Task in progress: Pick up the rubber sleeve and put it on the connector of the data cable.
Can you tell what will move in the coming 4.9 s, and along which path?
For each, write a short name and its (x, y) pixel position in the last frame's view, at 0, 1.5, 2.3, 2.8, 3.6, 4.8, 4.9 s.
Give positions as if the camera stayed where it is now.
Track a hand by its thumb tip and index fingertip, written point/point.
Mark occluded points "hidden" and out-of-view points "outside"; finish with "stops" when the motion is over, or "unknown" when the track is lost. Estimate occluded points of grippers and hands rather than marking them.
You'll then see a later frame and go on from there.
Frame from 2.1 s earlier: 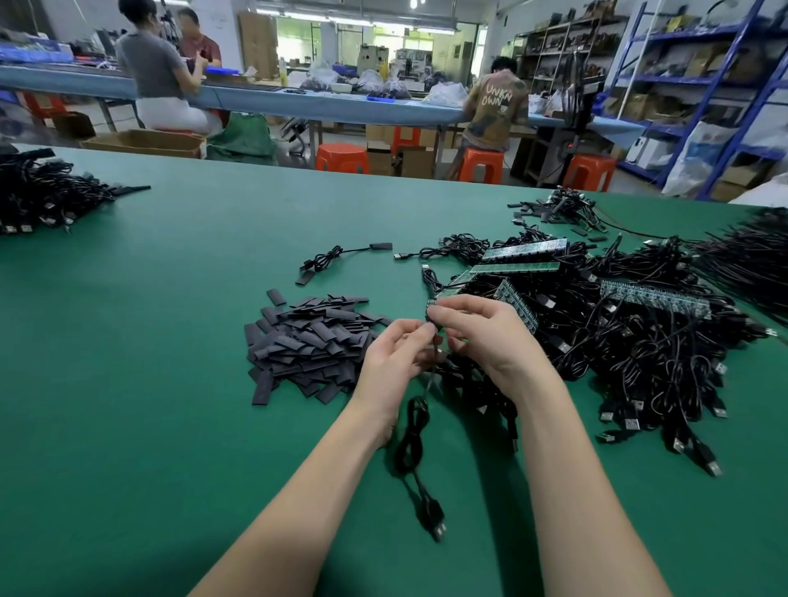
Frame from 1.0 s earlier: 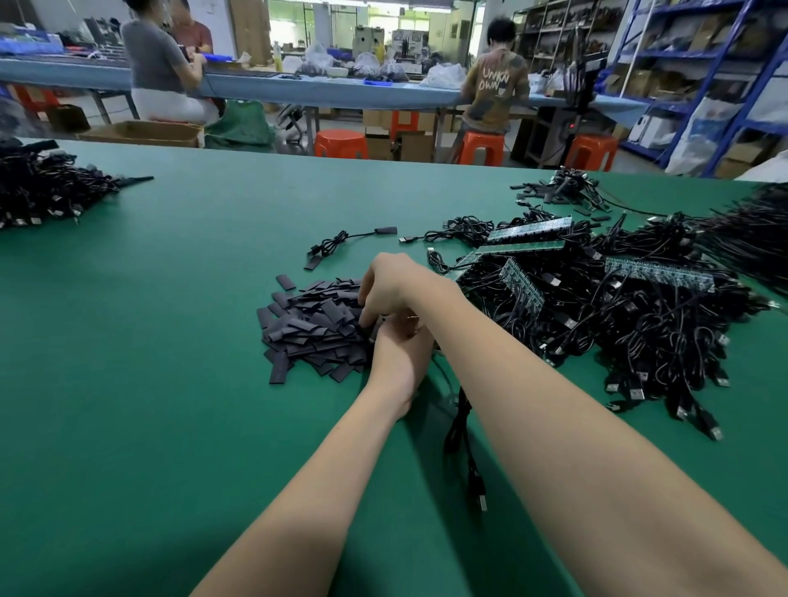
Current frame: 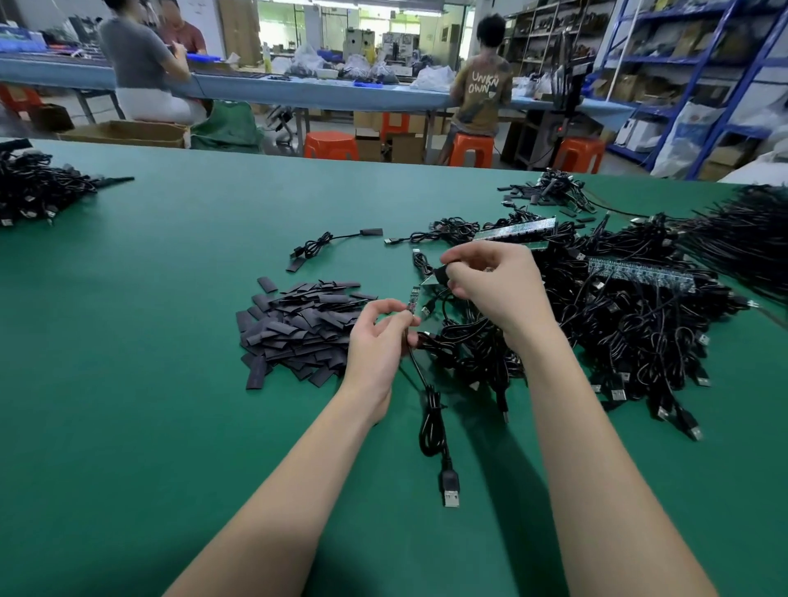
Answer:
dark gray rubber sleeve: (441, 276) (461, 272) (464, 288) (456, 283) (459, 287) stops
left hand: (407, 317)/(405, 310) (417, 313)/(424, 307) (428, 323)/(435, 315) (424, 315)/(432, 310) (429, 318)/(438, 313) (441, 324)/(436, 317) (441, 324)/(435, 316)
right hand: (455, 271)/(439, 263) (453, 288)/(452, 270) (459, 304)/(453, 292) (450, 300)/(446, 285) (451, 302)/(447, 288) (456, 303)/(447, 295) (454, 302)/(446, 297)

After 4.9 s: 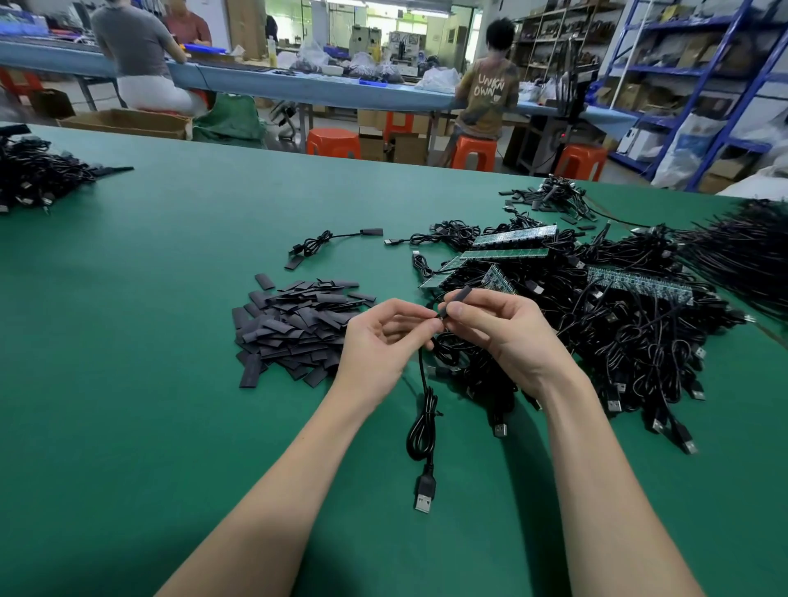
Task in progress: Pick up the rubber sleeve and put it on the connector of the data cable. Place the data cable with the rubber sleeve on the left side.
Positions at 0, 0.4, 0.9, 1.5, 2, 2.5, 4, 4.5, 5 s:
black coiled USB data cable: (422, 430) (422, 426) (418, 426) (417, 423) (416, 419) (416, 419) (418, 414) (405, 311) (369, 224)
dark gray rubber sleeve: (458, 298) (458, 296) (460, 298) (447, 294) (432, 303) (429, 302) (433, 300) (419, 271) (406, 201)
left hand: (439, 328)/(433, 319) (435, 328)/(429, 318) (438, 326)/(434, 317) (433, 321)/(426, 312) (433, 320)/(424, 312) (431, 317)/(426, 311) (434, 315)/(421, 313) (415, 286)/(421, 301) (370, 220)/(363, 211)
right hand: (453, 307)/(445, 301) (452, 306)/(445, 300) (455, 305)/(447, 304) (439, 302)/(440, 287) (439, 294)/(442, 270) (435, 295)/(440, 272) (436, 287)/(445, 267) (470, 257)/(479, 249) (447, 281)/(439, 280)

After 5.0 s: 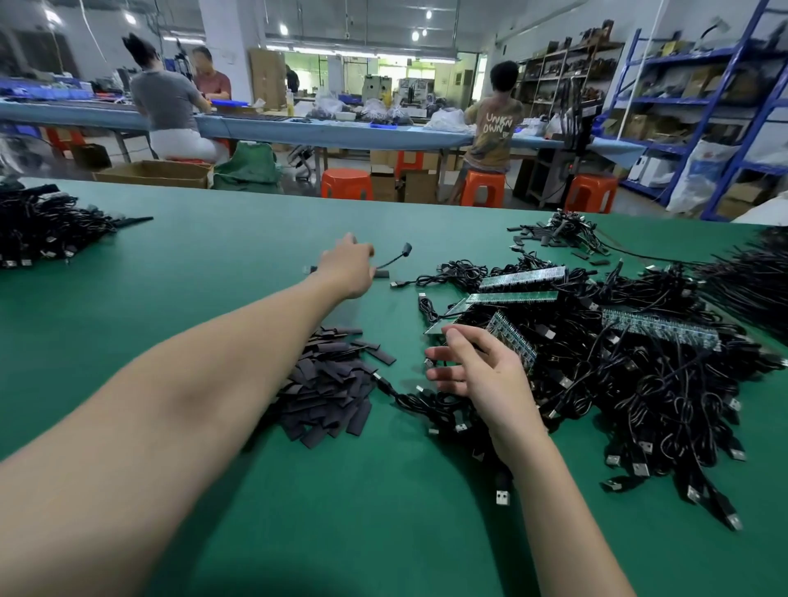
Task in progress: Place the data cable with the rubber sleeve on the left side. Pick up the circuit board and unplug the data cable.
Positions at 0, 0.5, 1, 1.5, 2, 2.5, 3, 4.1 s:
black coiled USB data cable: (373, 268) (297, 286) stops
dark gray rubber sleeve: (406, 250) (349, 268) stops
green circuit board strip with attached cables: (511, 340) (511, 340) (511, 340) (511, 340) (511, 340) (502, 342) (469, 345) (442, 344)
left hand: (373, 266)/(367, 256) (355, 318)/(321, 307) (366, 323)/(332, 311) (377, 303)/(350, 290) (412, 289)/(395, 283) (500, 351)/(479, 343) (469, 315)/(449, 318) (441, 274)/(415, 343)
right hand: (449, 333)/(442, 331) (444, 337)/(432, 341) (438, 341)/(424, 348) (439, 343)/(423, 351) (438, 345)/(423, 352) (519, 347)/(526, 334) (497, 331)/(502, 318) (446, 338)/(438, 334)

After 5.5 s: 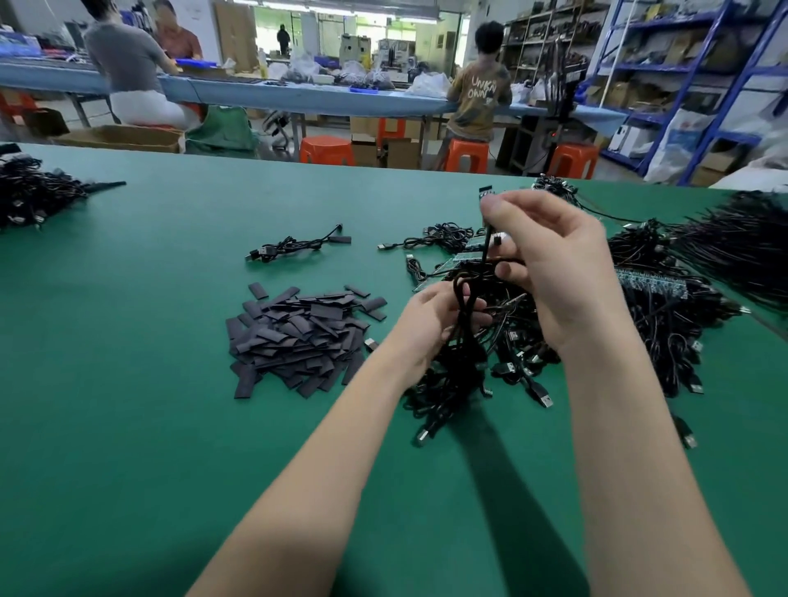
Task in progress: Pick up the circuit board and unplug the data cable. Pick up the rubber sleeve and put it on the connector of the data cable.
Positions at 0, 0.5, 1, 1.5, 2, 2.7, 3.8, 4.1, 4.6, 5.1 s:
green circuit board strip with attached cables: (462, 283) (490, 302) (526, 326) stops
black coiled USB data cable: (465, 310) (413, 361) (419, 356) (413, 372) (418, 382) (420, 382) (399, 380) (389, 385) (385, 375) (380, 378)
dark gray rubber sleeve: hidden hidden hidden hidden hidden (455, 241) (448, 261) (448, 267) (439, 267) (439, 268)
left hand: (464, 288)/(477, 297) (445, 315)/(462, 327) (410, 299)/(426, 305) (422, 313)/(416, 307) (418, 331)/(423, 323) (426, 313)/(419, 301) (419, 307)/(429, 296) (420, 316)/(433, 306) (406, 303)/(403, 303) (407, 308)/(404, 308)
right hand: (486, 199)/(490, 205) (433, 250)/(438, 255) (428, 282)/(428, 283) (480, 293)/(485, 306) (373, 289)/(362, 288) (454, 235)/(454, 239) (439, 268)/(437, 261) (444, 276)/(437, 272) (438, 276)/(430, 268) (438, 281)/(428, 272)

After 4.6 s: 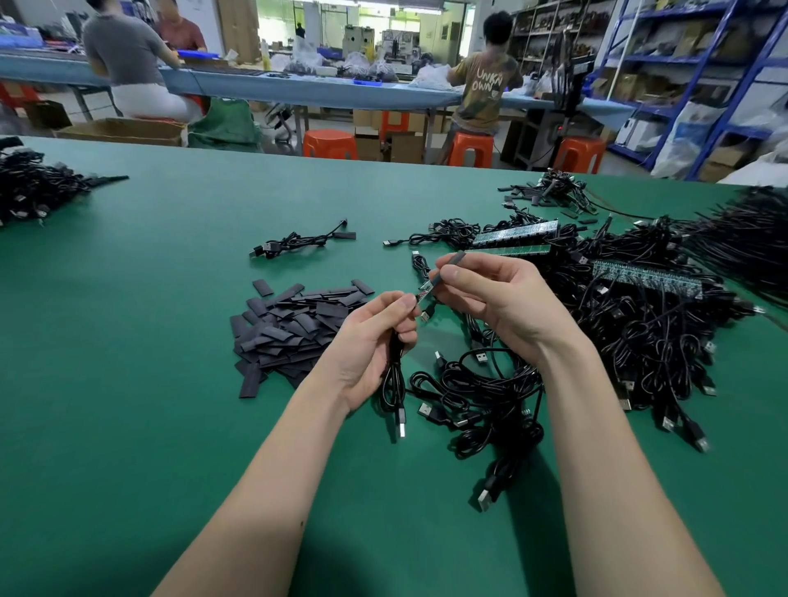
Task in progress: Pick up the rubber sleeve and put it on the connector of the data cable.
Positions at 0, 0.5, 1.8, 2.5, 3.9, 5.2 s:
black coiled USB data cable: (393, 375) (387, 379) (372, 371) (374, 368) (375, 362) (342, 209)
dark gray rubber sleeve: (448, 266) (449, 267) (436, 275) (435, 277) (418, 272) (399, 214)
left hand: (414, 303)/(411, 303) (416, 308)/(412, 308) (419, 304)/(418, 299) (420, 307)/(416, 299) (414, 301)/(407, 294) (340, 237)/(357, 235)
right hand: (448, 276)/(439, 267) (448, 281)/(437, 271) (430, 284)/(427, 283) (429, 285)/(426, 288) (415, 270)/(420, 248) (465, 247)/(466, 242)

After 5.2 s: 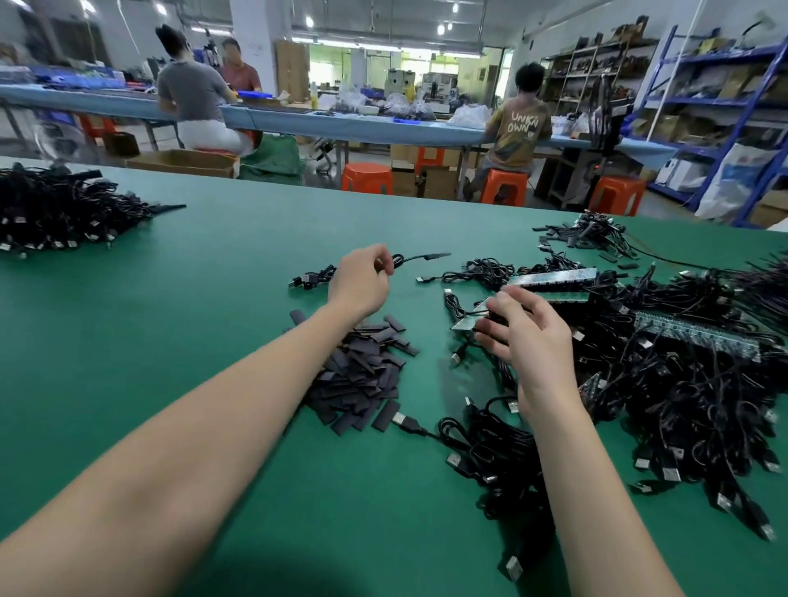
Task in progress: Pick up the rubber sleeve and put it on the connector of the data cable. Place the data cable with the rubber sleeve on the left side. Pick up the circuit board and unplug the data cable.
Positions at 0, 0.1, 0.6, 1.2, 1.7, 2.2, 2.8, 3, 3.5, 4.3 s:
green circuit board strip with attached cables: (592, 389) (592, 389) (592, 389) (594, 394) (595, 399) (477, 304) (461, 318) (461, 324) (447, 326) (468, 340)
black coiled USB data cable: (388, 262) (373, 258) (356, 290) stops
dark gray rubber sleeve: (436, 256) (415, 264) (396, 280) stops
left hand: (376, 275)/(393, 274) (358, 271)/(379, 274) (375, 295)/(363, 277) (484, 338)/(484, 323) (604, 410)/(579, 379) (446, 305)/(453, 308) (437, 270)/(436, 292) (455, 257)/(440, 321) (425, 254)/(422, 335) (454, 259)/(451, 341)
right hand: (501, 295)/(502, 289) (493, 298)/(492, 294) (477, 304)/(475, 302) (490, 306)/(484, 312) (546, 295)/(536, 319) (536, 299)/(524, 315) (478, 324)/(482, 322) (457, 336)/(460, 338) (442, 339)/(446, 337) (460, 345)/(480, 350)

